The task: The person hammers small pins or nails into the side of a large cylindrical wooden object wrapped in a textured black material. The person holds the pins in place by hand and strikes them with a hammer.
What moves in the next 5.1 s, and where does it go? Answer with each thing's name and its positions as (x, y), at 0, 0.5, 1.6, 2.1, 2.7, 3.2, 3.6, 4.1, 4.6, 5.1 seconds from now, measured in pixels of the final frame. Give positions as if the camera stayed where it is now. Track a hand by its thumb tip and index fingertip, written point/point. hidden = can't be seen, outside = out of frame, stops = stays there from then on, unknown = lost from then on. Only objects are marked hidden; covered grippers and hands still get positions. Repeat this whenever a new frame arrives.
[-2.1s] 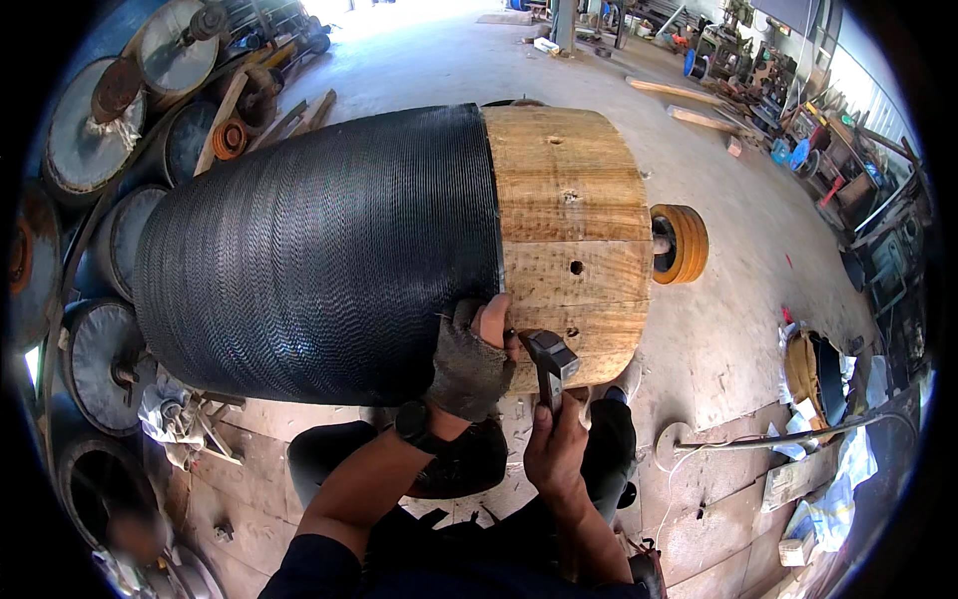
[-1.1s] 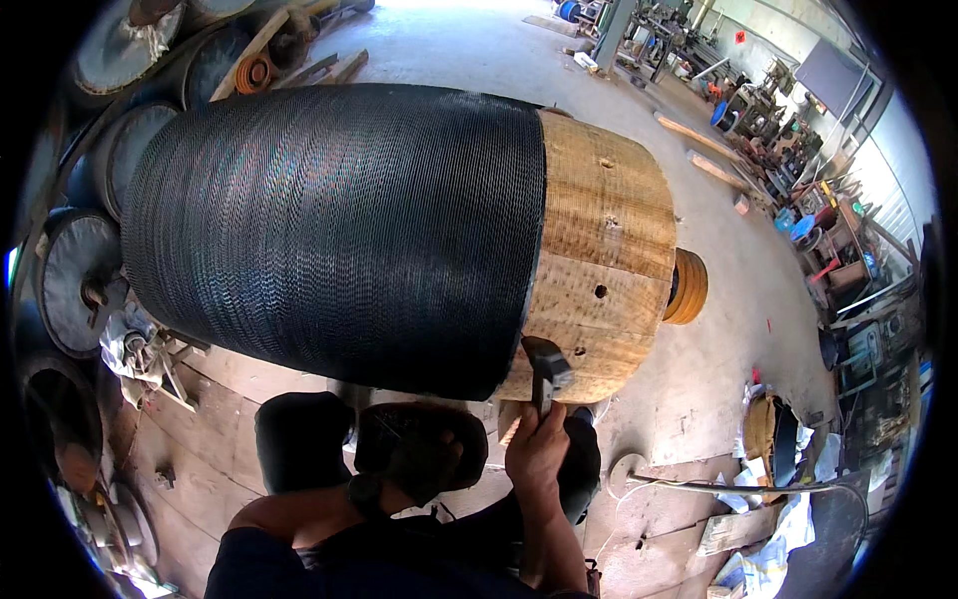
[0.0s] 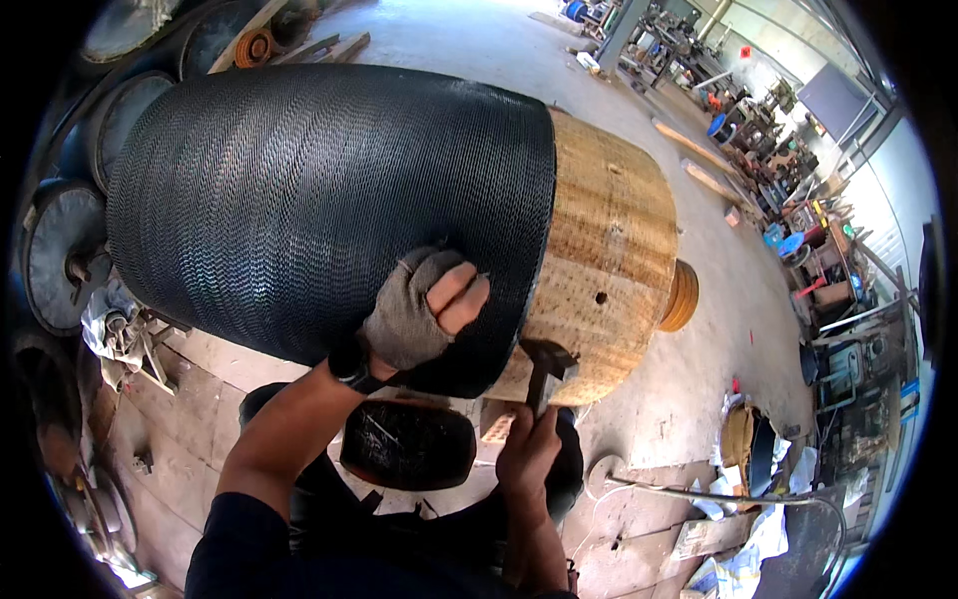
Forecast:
steel hammer: (545, 374) (584, 425) (525, 386) (528, 391) (537, 385) (558, 401) (591, 441) (566, 405) (547, 380) (576, 419)
left hand: (464, 300)/(486, 284) (464, 299)/(492, 278) (459, 245)/(495, 223) (505, 354)/(534, 326) (515, 351)/(534, 304) (445, 468)/(449, 455) (446, 465)/(448, 458) (469, 450)/(478, 430) (450, 285)/(474, 269) (446, 288)/(474, 267)
right hand: (523, 413)/(528, 414) (540, 440)/(534, 437) (507, 425)/(521, 420) (514, 428)/(519, 421) (519, 422)/(536, 411) (535, 434)/(540, 424) (546, 452)/(537, 448) (532, 425)/(537, 424) (526, 415)/(530, 417) (533, 423)/(533, 421)

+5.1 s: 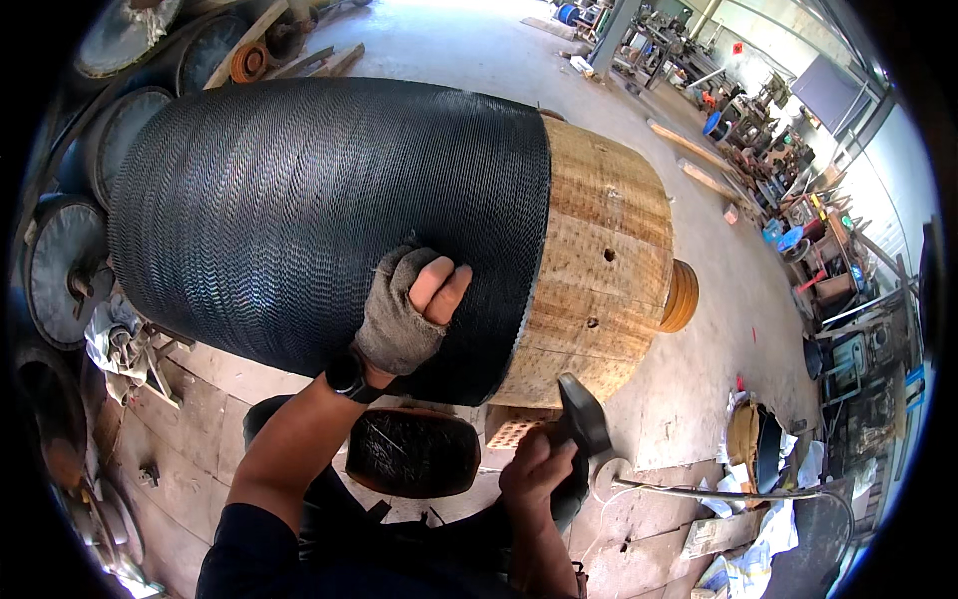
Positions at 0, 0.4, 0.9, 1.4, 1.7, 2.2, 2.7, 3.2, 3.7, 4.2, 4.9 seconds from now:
steel hammer: (578, 421) (557, 413) (528, 390) (533, 383) (542, 378) (537, 372) (563, 390) (542, 379) (597, 422) (574, 386) (545, 364)
small metal nail: hidden hidden hidden hidden hidden hidden hidden hidden hidden (484, 308) (475, 258)
left hand: (444, 297)/(470, 275) (431, 267)/(462, 245) (499, 364)/(523, 339) (506, 346)/(534, 307) (515, 344)/(538, 302) (523, 345)/(539, 303) (486, 438)/(496, 406) (466, 461)/(466, 451) (464, 464)/(464, 456) (461, 335)/(474, 319) (452, 278)/(474, 257)
right hand: (535, 426)/(535, 425) (526, 419)/(533, 416) (512, 428)/(520, 433) (516, 424)/(526, 421) (529, 421)/(539, 412) (521, 419)/(534, 413) (531, 416)/(538, 409) (529, 419)/(533, 419) (555, 442)/(542, 445) (535, 416)/(545, 419) (535, 404)/(535, 404)

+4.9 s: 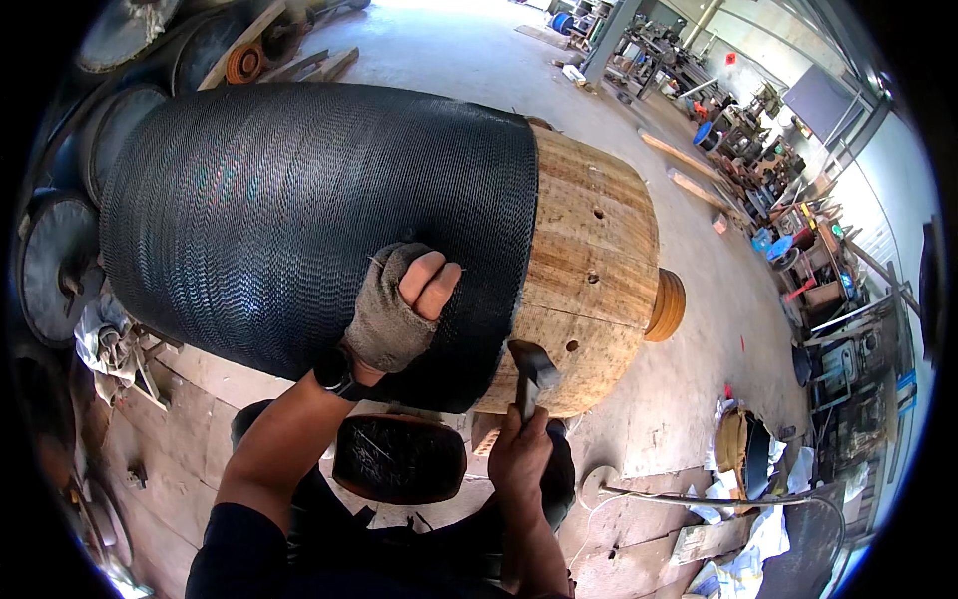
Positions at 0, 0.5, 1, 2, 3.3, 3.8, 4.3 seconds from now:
steel hammer: (530, 374) (523, 394) (513, 398) (558, 433) (562, 416) (592, 479) (530, 390)
left hand: (437, 289)/(458, 269) (439, 258)/(466, 235) (483, 372)/(504, 342) (458, 429)/(470, 399) (451, 479)/(458, 463) (444, 338)/(460, 321) (444, 310)/(464, 291)
right hand: (519, 414)/(520, 414) (507, 429)/(515, 433) (500, 437)/(508, 444) (520, 446)/(527, 438) (531, 449)/(518, 453) (533, 454)/(525, 453) (514, 428)/(515, 436)

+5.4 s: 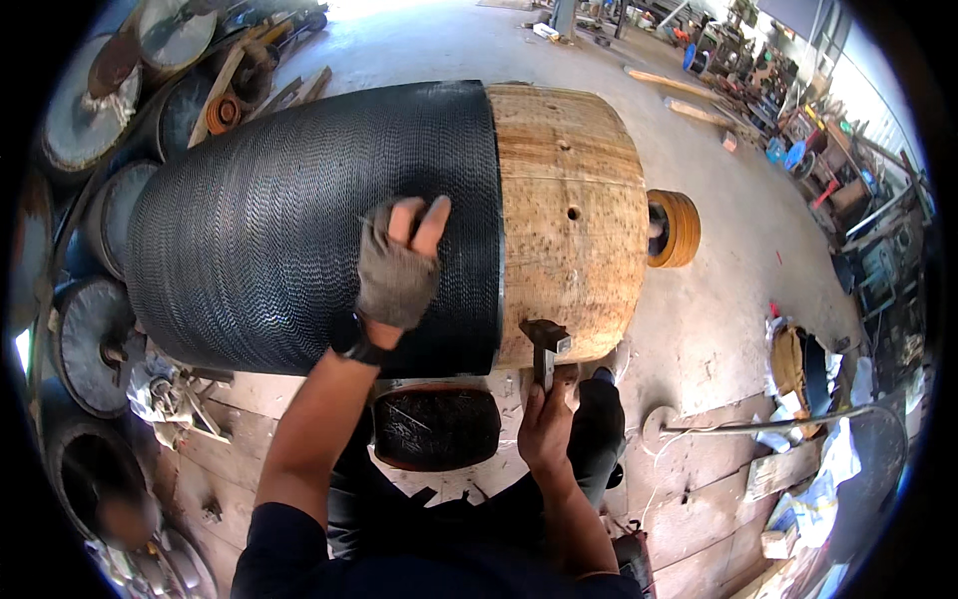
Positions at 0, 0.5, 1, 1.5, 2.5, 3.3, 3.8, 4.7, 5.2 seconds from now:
steel hammer: (545, 349) (539, 347) (540, 340) (549, 349) (543, 341) (583, 370) (563, 347) (579, 349) (617, 384)
left hand: (425, 232)/(448, 201) (494, 328)/(505, 295) (494, 326)/(499, 279) (505, 319)/(503, 264) (476, 444)/(482, 429) (459, 257)/(466, 233) (460, 250)/(465, 225) (465, 250)/(468, 218) (461, 248)/(468, 217)

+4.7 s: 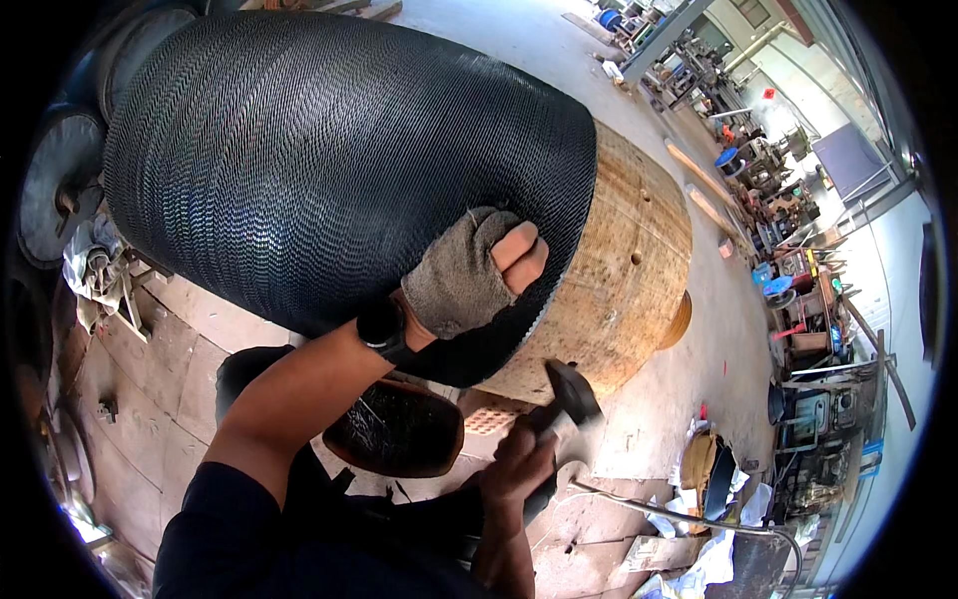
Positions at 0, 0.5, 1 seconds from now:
steel hammer: (566, 398) (594, 445) (548, 385)

